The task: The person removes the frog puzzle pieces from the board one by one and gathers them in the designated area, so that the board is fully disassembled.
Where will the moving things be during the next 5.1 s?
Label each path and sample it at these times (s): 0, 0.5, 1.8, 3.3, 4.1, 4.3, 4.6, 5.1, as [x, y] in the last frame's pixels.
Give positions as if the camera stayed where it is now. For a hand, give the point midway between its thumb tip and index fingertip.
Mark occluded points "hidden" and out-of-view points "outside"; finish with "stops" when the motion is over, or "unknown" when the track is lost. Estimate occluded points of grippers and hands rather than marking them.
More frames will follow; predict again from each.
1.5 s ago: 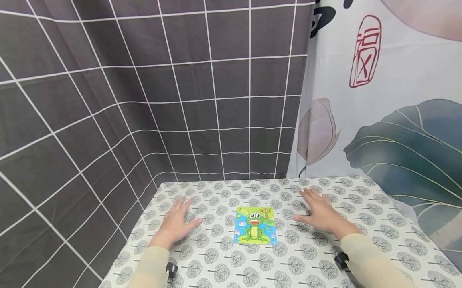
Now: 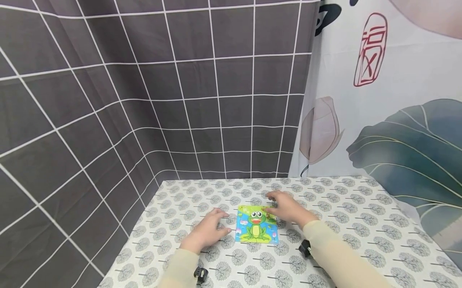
green and blue corner puzzle piece: [245, 212] [245, 212] [245, 211] [244, 211] [248, 211] [251, 211] [255, 210] [264, 209]
left hand: [233, 223] [244, 225] [251, 233] stops
right hand: [268, 203] [259, 205] [252, 214] [252, 212] [256, 209] [259, 209] [264, 209] [272, 209]

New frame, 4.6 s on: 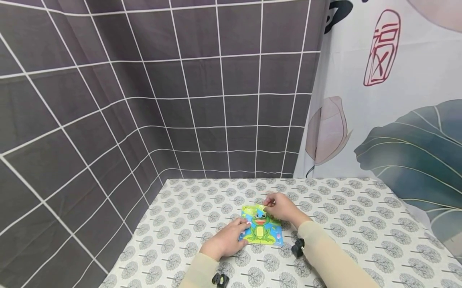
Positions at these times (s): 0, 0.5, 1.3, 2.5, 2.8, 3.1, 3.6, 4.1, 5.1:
green and blue corner puzzle piece: [260, 210] [268, 210] [279, 211] [291, 215] [291, 215] [291, 215] [292, 215] [291, 215] hidden
left hand: [253, 234] [253, 234] [253, 235] [253, 236] [253, 236] [253, 236] [253, 236] [253, 235] [267, 241]
right hand: [268, 210] [277, 210] [286, 208] [298, 213] [299, 213] [299, 213] [299, 212] [298, 212] [278, 215]

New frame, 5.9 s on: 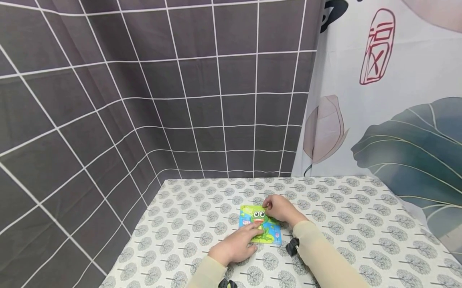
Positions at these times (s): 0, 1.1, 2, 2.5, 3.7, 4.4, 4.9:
frog eyes puzzle piece: [259, 213] [259, 213] [259, 212] [259, 211] [260, 211] [265, 212] [270, 209]
right hand: [268, 212] [266, 214] [266, 214] [266, 213] [268, 212] [274, 212] [279, 210]

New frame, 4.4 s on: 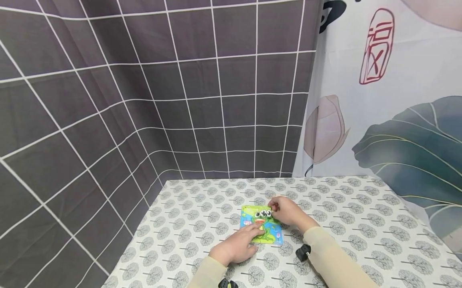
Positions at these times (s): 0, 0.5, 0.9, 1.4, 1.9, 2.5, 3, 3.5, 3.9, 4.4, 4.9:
frog eyes puzzle piece: [266, 212] [271, 209] [275, 209] [280, 208] [286, 208] [293, 208] [301, 209] [306, 212] [308, 212] stops
right hand: [274, 212] [280, 210] [283, 209] [289, 208] [295, 208] [303, 208] [310, 209] [314, 212] [317, 213] stops

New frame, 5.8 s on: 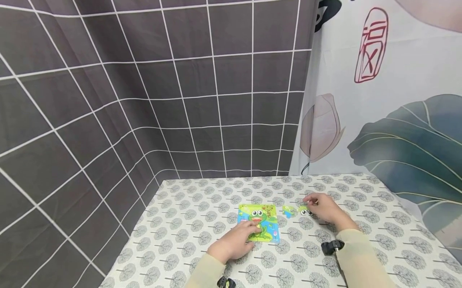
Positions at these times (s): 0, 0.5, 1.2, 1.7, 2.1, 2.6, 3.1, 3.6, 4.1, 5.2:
left hand: [263, 238] [263, 237] [273, 239] stops
right hand: [309, 205] [299, 205] [283, 205] [273, 211] stops

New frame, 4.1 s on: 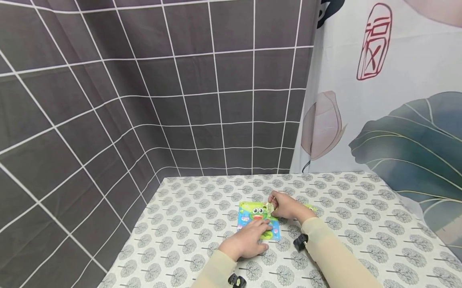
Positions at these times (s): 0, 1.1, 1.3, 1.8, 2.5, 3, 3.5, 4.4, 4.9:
green and brown corner puzzle piece: [270, 207] [272, 207] [273, 208] [276, 208] [288, 208] [297, 206] [310, 206] [326, 211] [327, 211]
right hand: [274, 211] [276, 211] [277, 211] [280, 212] [292, 212] [301, 209] [317, 209] [332, 212] [332, 213]

